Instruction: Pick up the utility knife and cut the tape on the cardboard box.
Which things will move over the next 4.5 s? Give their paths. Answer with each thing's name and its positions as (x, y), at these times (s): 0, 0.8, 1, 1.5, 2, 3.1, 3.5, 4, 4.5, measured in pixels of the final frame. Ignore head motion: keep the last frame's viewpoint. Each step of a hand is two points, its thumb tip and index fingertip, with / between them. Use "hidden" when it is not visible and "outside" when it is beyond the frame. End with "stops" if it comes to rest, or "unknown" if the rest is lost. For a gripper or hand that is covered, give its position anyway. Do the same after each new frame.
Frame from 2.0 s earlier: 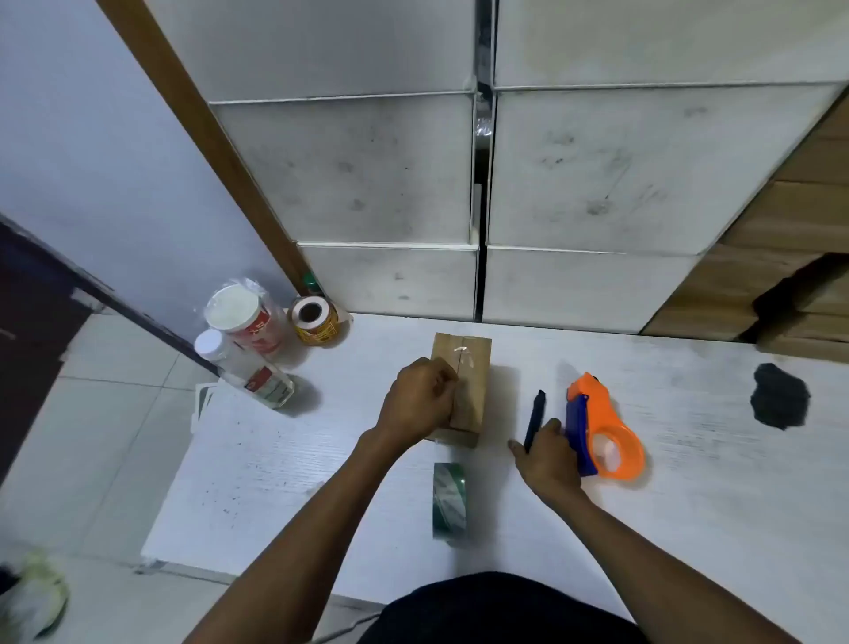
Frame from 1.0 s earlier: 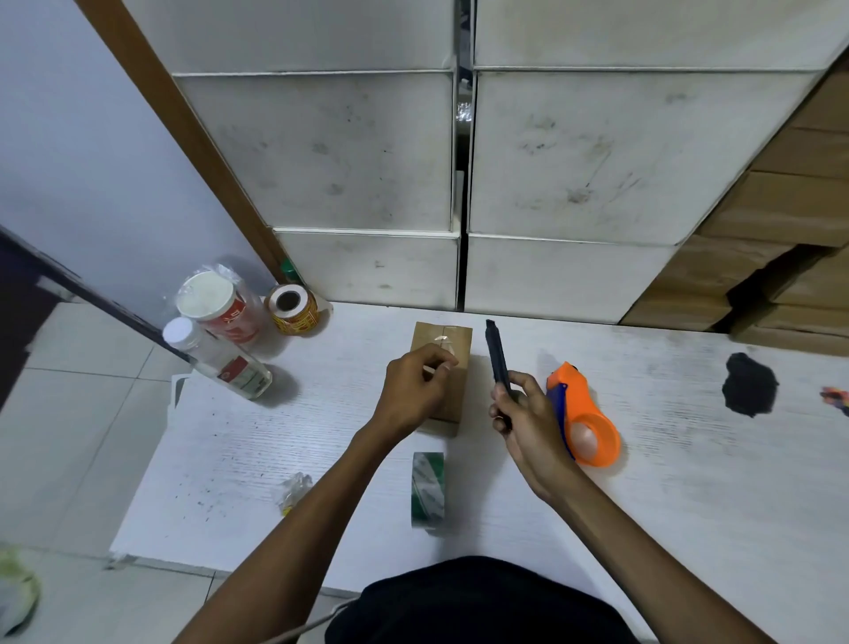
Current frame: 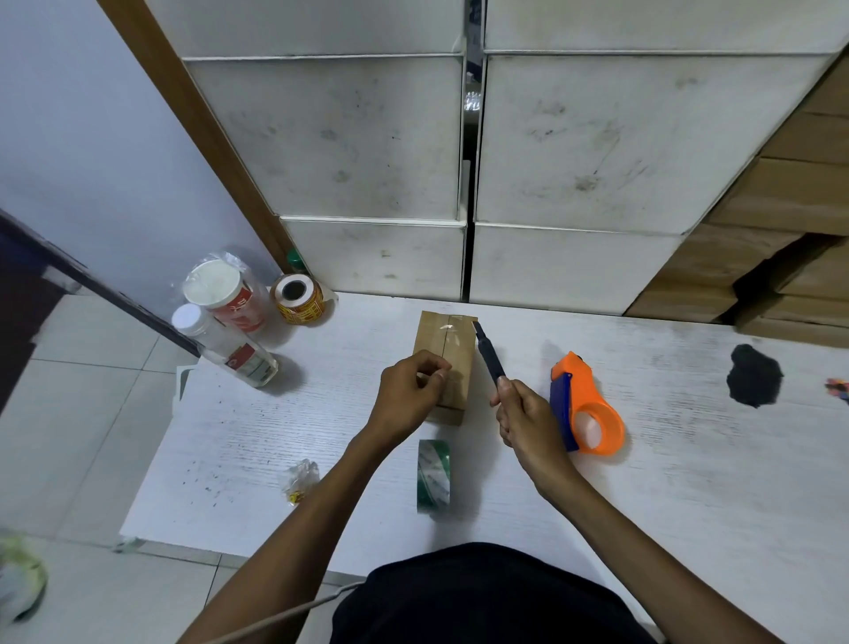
black utility knife: (494, 364) (511, 379) (491, 391) (473, 434) (454, 437) (459, 458) (453, 449) (469, 457) (528, 453)
clear tape roll with green and white core: (434, 475) (434, 475) (434, 469) (417, 469) (419, 471) (430, 489) (421, 488) stops
left hand: (441, 369)/(447, 369) (428, 436)/(400, 442) (444, 474)/(434, 475) (427, 466)/(417, 454) (431, 456)/(413, 372) (437, 494)/(438, 376) (442, 496)/(436, 377) stops
right hand: (502, 379)/(493, 408) (510, 400)/(508, 415) (507, 408)/(506, 424) (479, 438)/(484, 444) (466, 447)/(468, 451) (472, 463)/(478, 465) (462, 452)/(471, 449) (476, 458)/(487, 461) (540, 457)/(547, 476)

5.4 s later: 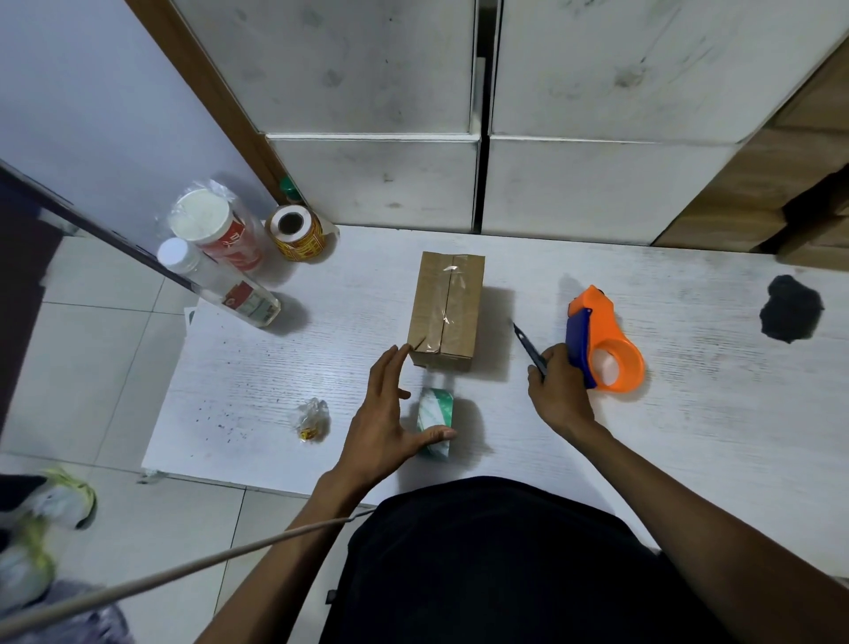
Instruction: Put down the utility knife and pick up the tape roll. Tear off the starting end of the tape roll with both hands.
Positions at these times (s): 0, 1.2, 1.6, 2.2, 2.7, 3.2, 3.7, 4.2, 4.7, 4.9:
black utility knife: (535, 356) (513, 337) (513, 337) (513, 337) (513, 337) (513, 337) (513, 337) (513, 337) hidden hidden
clear tape roll with green and white core: (435, 422) (437, 426) (437, 435) (423, 458) (444, 436) (459, 418) (460, 403) (481, 398) (496, 377) (502, 375)
left hand: (456, 434)/(408, 344) (448, 434)/(453, 434) (446, 437)/(453, 443) (438, 452)/(443, 456) (455, 449)/(462, 431) (489, 484)/(474, 437) (504, 425)/(489, 332) (473, 396)/(476, 386) (474, 381)/(477, 395) (480, 367)/(480, 379)
right hand: (533, 368)/(545, 367) (437, 343)/(428, 308) (440, 343)/(429, 308) (446, 328)/(438, 292) (502, 349)/(501, 359) (466, 446)/(450, 430) (457, 456)/(447, 433) (474, 427)/(472, 420) (489, 419)/(496, 378) (509, 423)/(499, 379)

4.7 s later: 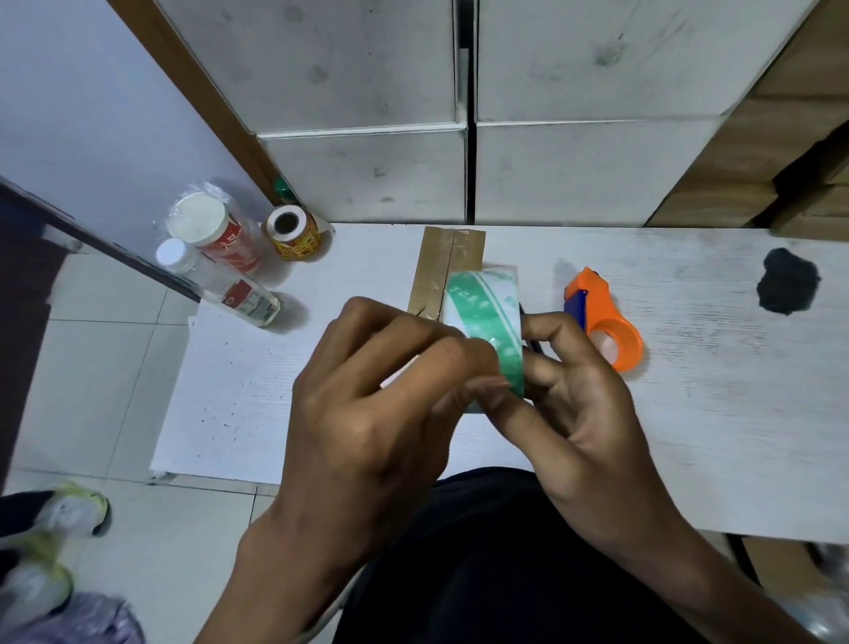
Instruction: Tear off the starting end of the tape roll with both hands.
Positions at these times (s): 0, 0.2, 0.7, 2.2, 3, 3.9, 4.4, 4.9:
clear tape roll with green and white core: (484, 339) (489, 334) (494, 342) (499, 354) (508, 355) (500, 356) (495, 368) (502, 368)
left hand: (462, 342)/(467, 358) (466, 325)/(468, 339) (503, 334)/(470, 342) (545, 376)/(452, 300) (581, 388)/(411, 252) (513, 347)/(477, 275) unknown
right hand: (478, 377)/(485, 340) (498, 381)/(487, 341) (528, 386)/(489, 340) (537, 397)/(506, 372) (504, 426)/(520, 373) (488, 408)/(504, 364) (458, 408)/(491, 378) (456, 411)/(489, 378)

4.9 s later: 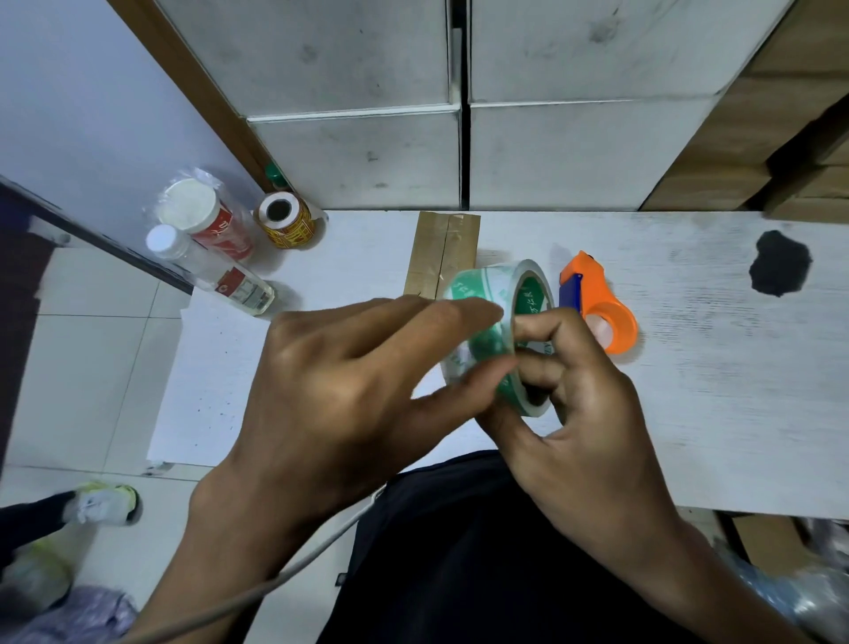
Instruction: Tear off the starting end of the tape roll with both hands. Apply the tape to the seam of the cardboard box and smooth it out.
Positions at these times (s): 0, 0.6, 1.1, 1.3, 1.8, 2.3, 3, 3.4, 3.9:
clear tape roll with green and white core: (499, 337) (498, 328) (505, 330) (506, 342) (493, 398) (476, 348) (460, 376) (451, 404) (447, 399)
small brown cardboard box: (440, 263) (440, 263) (440, 263) (440, 263) (440, 263) (440, 263) (440, 263) (440, 263) (419, 253)
left hand: (499, 331)/(471, 307) (471, 328)/(475, 330) (433, 328)/(460, 321) (458, 320)/(487, 305) (496, 348)/(473, 328) (473, 312)/(459, 241) (436, 351)/(435, 310) (406, 344)/(394, 337) (426, 296)/(429, 288)
right hand: (454, 386)/(486, 352) (470, 363)/(501, 337) (471, 357)/(500, 328) (459, 366)/(486, 331) (485, 387)/(454, 348) (478, 388)/(477, 347) (463, 423)/(476, 398) (490, 420)/(468, 424) (456, 294)/(455, 278)

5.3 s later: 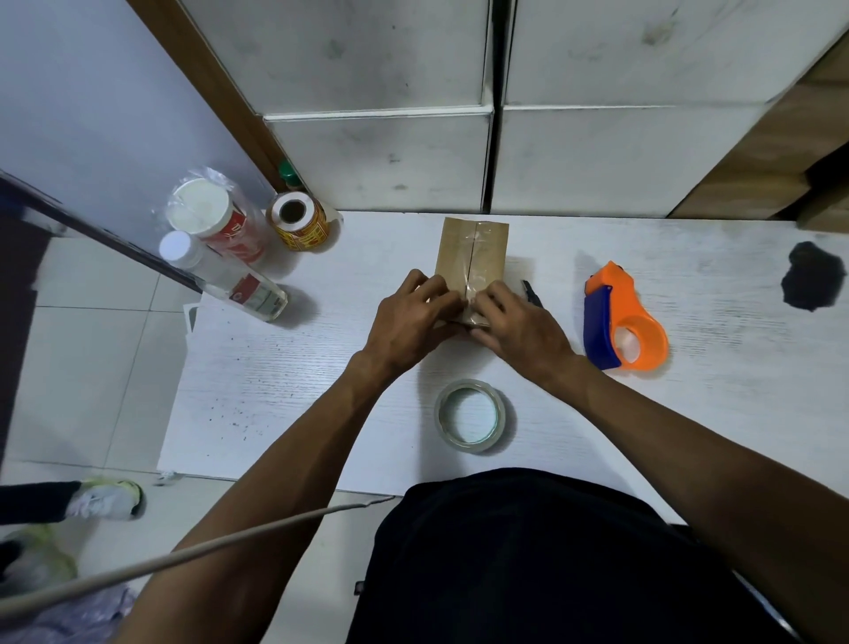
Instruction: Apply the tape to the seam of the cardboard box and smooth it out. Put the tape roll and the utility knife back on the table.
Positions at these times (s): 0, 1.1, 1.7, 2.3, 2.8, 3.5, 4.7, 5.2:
black utility knife: (533, 296) (549, 328) (550, 318) (563, 324) (563, 324) (572, 326) (634, 267) (642, 270)
clear tape roll with green and white core: (471, 414) (471, 414) (471, 414) (492, 409) (728, 311) (739, 326) stops
left hand: (461, 326)/(452, 304) (482, 313)/(444, 270) (458, 342)/(436, 317) (472, 392)/(466, 389) (604, 345)/(608, 343) (471, 397)/(495, 396) (633, 259)/(656, 261) (623, 323)/(652, 246)
right hand: (478, 328)/(484, 307) (550, 353)/(576, 343) (547, 350)/(567, 356) (544, 360)/(561, 365) (765, 333)/(758, 342) (561, 338)/(577, 323) (577, 314)/(580, 303) (561, 342)/(573, 284)

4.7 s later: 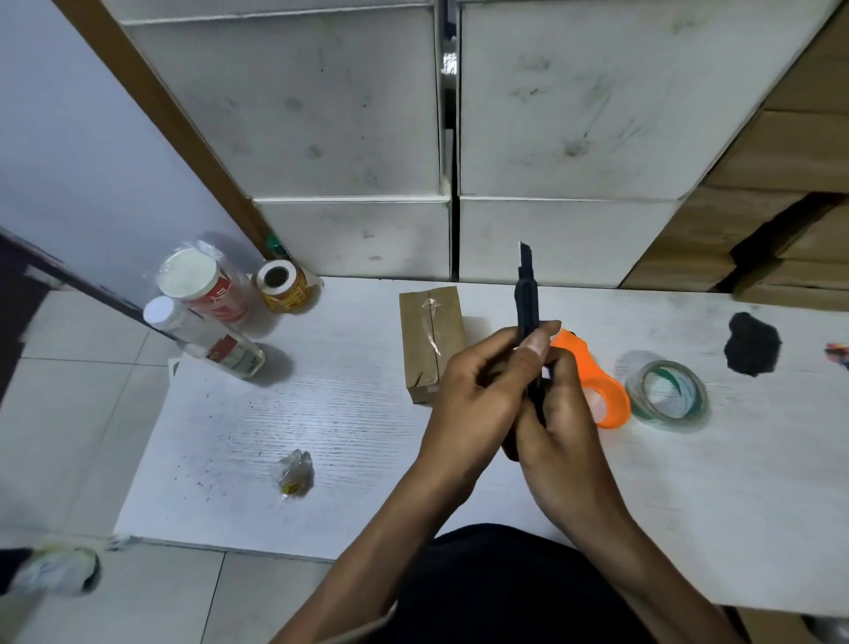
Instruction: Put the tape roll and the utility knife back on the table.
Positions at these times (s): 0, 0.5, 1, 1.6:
black utility knife: (527, 345) (537, 348) (536, 344) (514, 365)
left hand: (543, 335)/(565, 336) (544, 389)/(564, 323) (491, 356)/(482, 329) (388, 395)/(388, 377)
right hand: (504, 380)/(504, 371) (490, 406)/(498, 354) (524, 355)/(522, 371) (509, 371)/(527, 382)

